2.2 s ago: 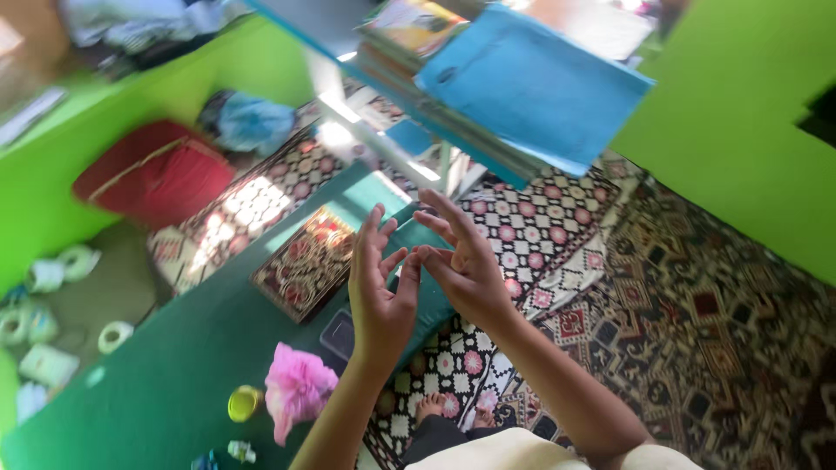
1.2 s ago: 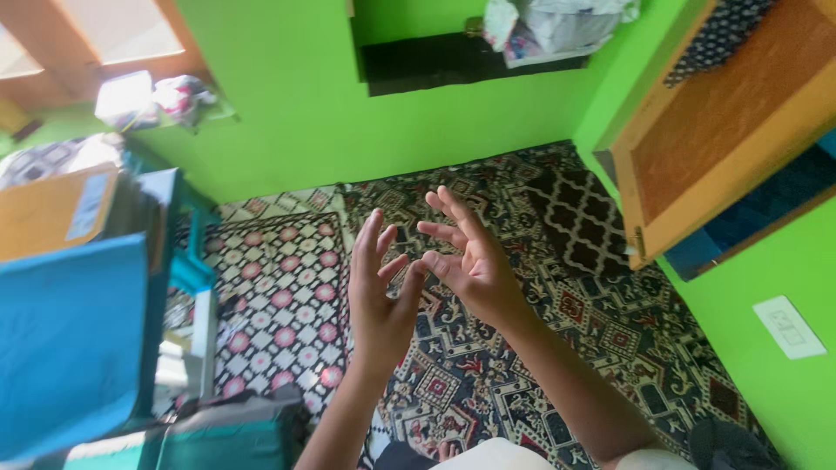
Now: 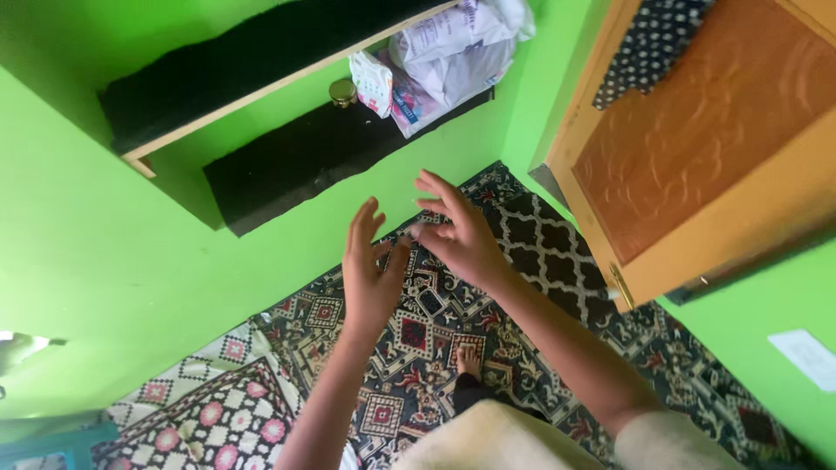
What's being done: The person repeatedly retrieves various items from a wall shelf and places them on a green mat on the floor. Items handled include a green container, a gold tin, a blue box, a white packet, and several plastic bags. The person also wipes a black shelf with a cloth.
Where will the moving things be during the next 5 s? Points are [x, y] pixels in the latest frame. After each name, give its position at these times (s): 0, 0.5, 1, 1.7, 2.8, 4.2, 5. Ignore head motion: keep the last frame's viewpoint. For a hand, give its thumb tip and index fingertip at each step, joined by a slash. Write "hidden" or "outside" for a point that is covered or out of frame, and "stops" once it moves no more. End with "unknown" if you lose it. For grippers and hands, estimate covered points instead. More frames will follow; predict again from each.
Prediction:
white Impact Wash detergent packet: [371, 84] [371, 84] [371, 84] [369, 82] [375, 86] outside outside
left hand: [405, 241]/[373, 201] [377, 139]/[351, 119] [373, 104]/[359, 82] [379, 108]/[362, 85] [370, 129]/[363, 116] outside outside
right hand: [413, 229]/[424, 172] [404, 128]/[419, 98] [379, 103]/[393, 75] [386, 94]/[384, 83] [421, 33]/[411, 24] [56, 445]/[12, 394] outside

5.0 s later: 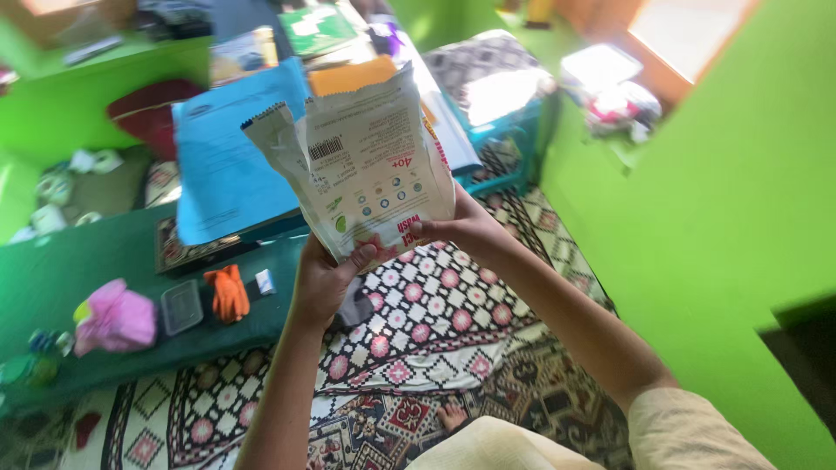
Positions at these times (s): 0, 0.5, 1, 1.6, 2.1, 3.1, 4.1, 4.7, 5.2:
white Impact Wash detergent packet: [366, 170] [204, 204] [33, 278] outside outside outside [36, 286] [38, 287] outside
left hand: [370, 246]/[360, 220] [244, 269]/[211, 244] [82, 323]/[35, 308] outside outside outside [47, 314]/[32, 297] [55, 320]/[48, 301] outside
right hand: [416, 228]/[414, 168] [279, 234]/[262, 189] [114, 285]/[100, 242] outside outside [5, 262]/outside [76, 270]/[51, 266] [70, 268]/[46, 266] outside

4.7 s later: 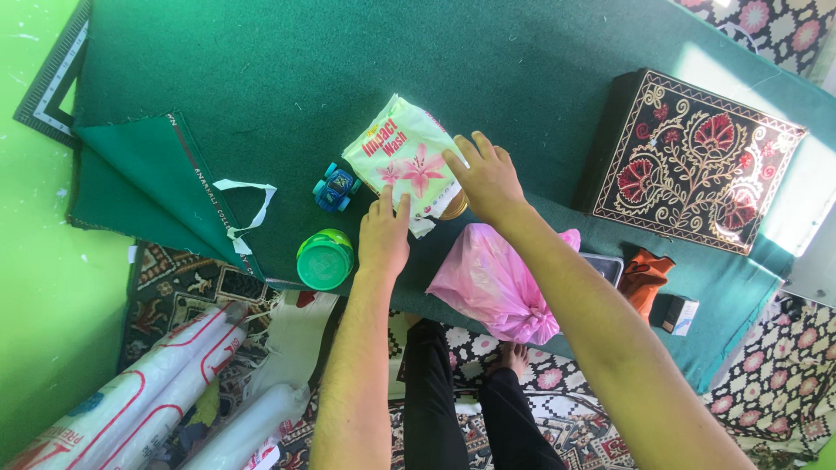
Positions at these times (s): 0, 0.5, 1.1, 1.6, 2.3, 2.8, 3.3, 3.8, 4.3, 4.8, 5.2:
white Impact Wash detergent packet: [404, 159] [369, 202] [369, 202] [369, 202] [369, 202] hidden hidden hidden hidden hidden hidden
left hand: [397, 233]/[404, 196] [405, 257]/[385, 218] outside unknown
right hand: [469, 181]/[446, 151] [455, 235]/[454, 195] unknown

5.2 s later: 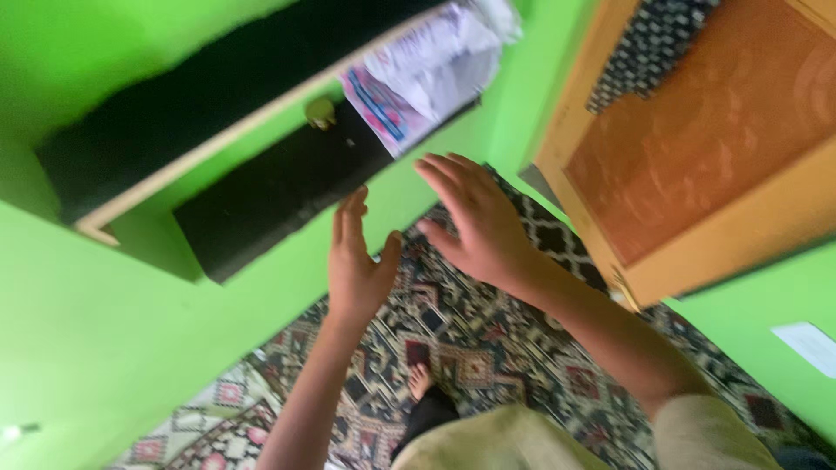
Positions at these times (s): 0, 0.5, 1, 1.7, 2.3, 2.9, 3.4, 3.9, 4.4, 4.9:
glass jar with gold lid: [320, 114] [320, 114] [320, 114] [319, 114] [358, 148] [375, 96] [335, 71] [130, 239] outside hidden
left hand: [393, 234]/[361, 190] [347, 180]/[317, 164] [335, 153]/[309, 141] [326, 119]/[297, 116] [356, 164]/[344, 148] [381, 118]/[351, 93] [339, 98]/[288, 74] [131, 306]/[47, 275] unknown
right hand: [415, 219]/[419, 159] [386, 160]/[396, 119] [349, 144]/[363, 129] [332, 123]/[345, 108] [365, 148]/[365, 133] [398, 70]/[381, 81] [344, 32]/[315, 51] [120, 145]/[76, 196] outside unknown

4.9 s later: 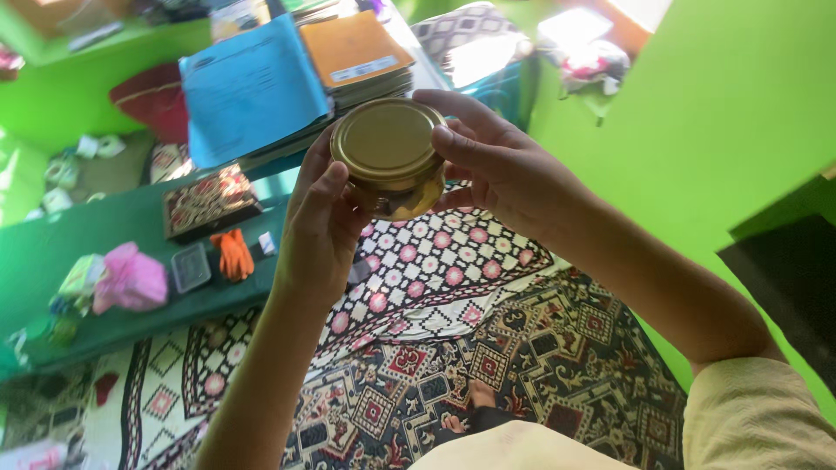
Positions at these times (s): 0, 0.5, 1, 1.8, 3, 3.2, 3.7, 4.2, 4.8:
glass jar with gold lid: [389, 157] [130, 172] outside outside [7, 227] [65, 235] [108, 237] [120, 238] [67, 241]
left hand: [334, 163]/[355, 117] [81, 204]/[93, 150] outside outside outside/[2, 237] [56, 242]/[53, 244] [108, 250]/[102, 248] [125, 250]/[113, 245] [77, 228]/[74, 223]
right hand: [440, 131]/[415, 99] [181, 126]/[160, 107] [11, 174]/outside outside [8, 217]/[8, 213] [61, 222]/[69, 225] [102, 220]/[111, 224] [112, 220]/[130, 228] [49, 212]/[68, 202]

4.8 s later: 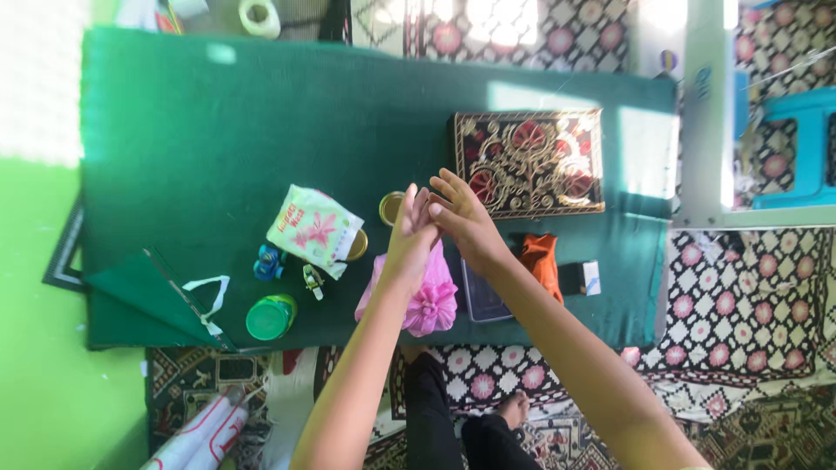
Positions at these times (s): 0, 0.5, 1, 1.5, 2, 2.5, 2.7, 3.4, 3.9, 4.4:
left hand: [433, 225]/[412, 185] outside/[687, 314] unknown
right hand: [434, 206]/[442, 168] outside/[834, 331] unknown

